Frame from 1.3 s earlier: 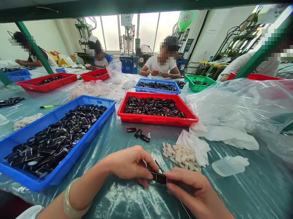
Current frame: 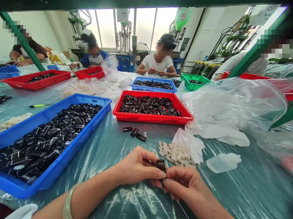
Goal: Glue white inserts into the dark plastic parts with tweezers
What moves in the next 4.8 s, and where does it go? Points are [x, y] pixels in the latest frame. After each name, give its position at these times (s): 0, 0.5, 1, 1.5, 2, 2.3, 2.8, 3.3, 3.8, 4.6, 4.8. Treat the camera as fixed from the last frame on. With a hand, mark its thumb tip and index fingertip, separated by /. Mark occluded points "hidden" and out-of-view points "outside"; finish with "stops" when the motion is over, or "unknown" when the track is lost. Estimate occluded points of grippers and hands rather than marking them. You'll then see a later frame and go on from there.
black plastic shell: [162, 169] [159, 163] [162, 167] [163, 172] [164, 175] [164, 175] [165, 176] [165, 178] stops
translucent glue squeeze bottle: [223, 162] [223, 162] [217, 157] [181, 157] [177, 160] [177, 162] [179, 164] [180, 168] stops
left hand: [172, 176]/[166, 176] [168, 166]/[163, 170] [170, 179]/[167, 179] [168, 182]/[165, 184] [170, 186]/[163, 190] [168, 184]/[163, 190] [169, 186]/[163, 191] [170, 189]/[162, 194] [172, 190]/[160, 195] [172, 189]/[161, 195] [172, 189]/[162, 194]
right hand: [160, 180]/[163, 192] [237, 166]/[257, 149] [205, 158]/[206, 147] [190, 154]/[174, 144] [190, 157]/[171, 149] [191, 157]/[172, 151] [193, 158]/[175, 154] [190, 159]/[175, 157] [189, 162]/[174, 159] [192, 158]/[174, 156] [193, 160]/[175, 157]

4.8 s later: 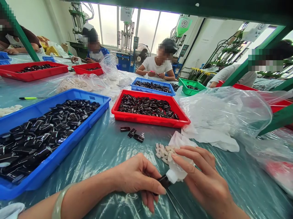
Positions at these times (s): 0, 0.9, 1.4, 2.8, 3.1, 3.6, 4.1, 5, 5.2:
black plastic shell: [164, 182] [165, 184] [165, 183] [161, 173] [159, 172] [158, 168] [157, 164] [159, 175] [161, 178]
translucent glue squeeze bottle: [178, 170] [178, 171] [178, 171] [195, 148] [204, 145] [211, 152] [217, 159] stops
left hand: [170, 192]/[160, 197] [170, 194]/[160, 198] [168, 195]/[159, 199] [169, 186]/[166, 185] [167, 184]/[165, 178] [167, 180]/[163, 176] [167, 176]/[163, 173] [166, 187]/[168, 179] [165, 188]/[167, 179]
right hand: [190, 163]/[173, 160] [191, 161]/[174, 160] [190, 162]/[174, 160] [186, 152]/[187, 145] [193, 145]/[193, 144] [201, 151]/[203, 150] [211, 150]/[213, 141] [176, 175]/[174, 183] [177, 171]/[173, 177]

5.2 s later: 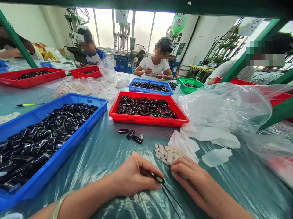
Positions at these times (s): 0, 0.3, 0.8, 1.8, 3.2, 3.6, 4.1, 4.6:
small white insert: hidden [172, 172] [174, 171] [167, 175] hidden hidden [162, 179] hidden
left hand: [163, 190]/[166, 181] [165, 189]/[168, 186] [167, 190]/[167, 190] [167, 194]/[168, 195] [166, 192]/[158, 195] [169, 191]/[165, 196] [167, 196]/[168, 188] [164, 190]/[159, 189]
right hand: [176, 172]/[172, 178] [175, 175]/[171, 170] [174, 169]/[171, 165] [169, 178]/[164, 176] [164, 182]/[157, 181] [166, 184]/[160, 180] [169, 170]/[163, 161] [141, 135]/[141, 133]

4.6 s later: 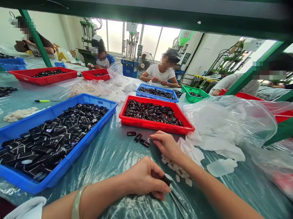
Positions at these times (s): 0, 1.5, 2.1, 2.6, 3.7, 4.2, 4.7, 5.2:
black plastic shell: [166, 181] [166, 187] [166, 187] [166, 186] [148, 143] hidden hidden hidden
black plastic shell: [131, 133] [131, 133] [131, 133] [131, 133] [131, 133] [131, 133] [132, 133] [159, 161]
small white insert: hidden [172, 186] [171, 186] hidden [148, 136] hidden hidden hidden
left hand: [174, 193]/[168, 192] [170, 196]/[164, 200] [170, 197]/[167, 201] [169, 195]/[167, 201] [152, 139]/[151, 146] [100, 109]/[104, 107] [134, 136]/[132, 133] [155, 160]/[157, 157]
right hand: [149, 139]/[149, 137] [172, 183]/[174, 188] [171, 185]/[171, 188] [171, 184]/[173, 188] [173, 167]/[165, 172] unknown

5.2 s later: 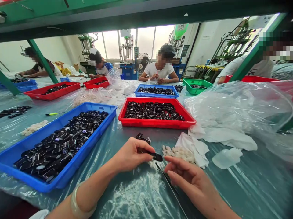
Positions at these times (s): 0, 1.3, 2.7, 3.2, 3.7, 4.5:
black plastic shell: [157, 157] [158, 165] [165, 188] [164, 187] [163, 184] [164, 179]
metal tweezers: [172, 189] [173, 186] [207, 169] [215, 191] [213, 175] [210, 155]
small white insert: hidden hidden hidden hidden [170, 177] [169, 171]
left hand: [153, 156]/[155, 154] [164, 153]/[161, 164] [169, 188]/[176, 191] [169, 185]/[170, 195] [169, 182]/[170, 191] [169, 176]/[175, 182]
right hand: [168, 171]/[161, 160] [174, 186]/[177, 191] [185, 174]/[186, 168] [186, 187]/[185, 181] unknown

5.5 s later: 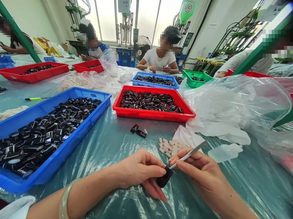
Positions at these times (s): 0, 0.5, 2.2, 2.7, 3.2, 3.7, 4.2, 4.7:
black plastic shell: [164, 177] [164, 177] [170, 187] [167, 181] [167, 180] [168, 179] [166, 177] [162, 162]
metal tweezers: [189, 155] [189, 154] [178, 198] stops
left hand: [173, 174]/[168, 179] [172, 174]/[168, 178] [173, 197]/[184, 188] [177, 195]/[186, 183] [175, 192]/[181, 181] [175, 190]/[177, 181] [175, 187]/[174, 186] [171, 169]/[167, 166]
right hand: [177, 159]/[177, 156] [175, 159]/[177, 157] [180, 175]/[168, 173] unknown

